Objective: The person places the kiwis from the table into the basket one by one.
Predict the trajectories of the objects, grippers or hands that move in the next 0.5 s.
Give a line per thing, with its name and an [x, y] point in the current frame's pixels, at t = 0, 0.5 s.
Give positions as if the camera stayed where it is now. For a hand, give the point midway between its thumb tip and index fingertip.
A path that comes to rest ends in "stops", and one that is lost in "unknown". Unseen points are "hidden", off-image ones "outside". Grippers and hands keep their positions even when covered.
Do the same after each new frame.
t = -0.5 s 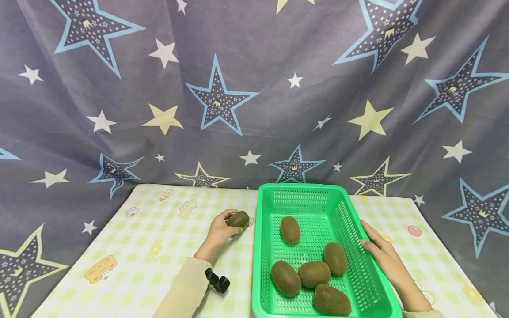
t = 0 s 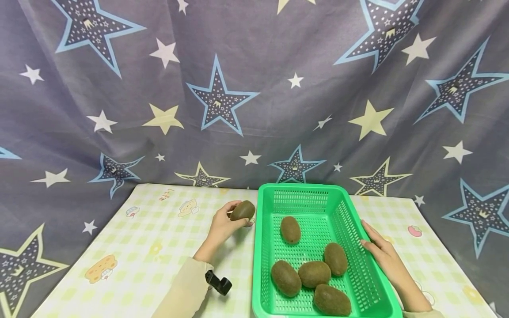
left hand: [239, 209] [249, 205]

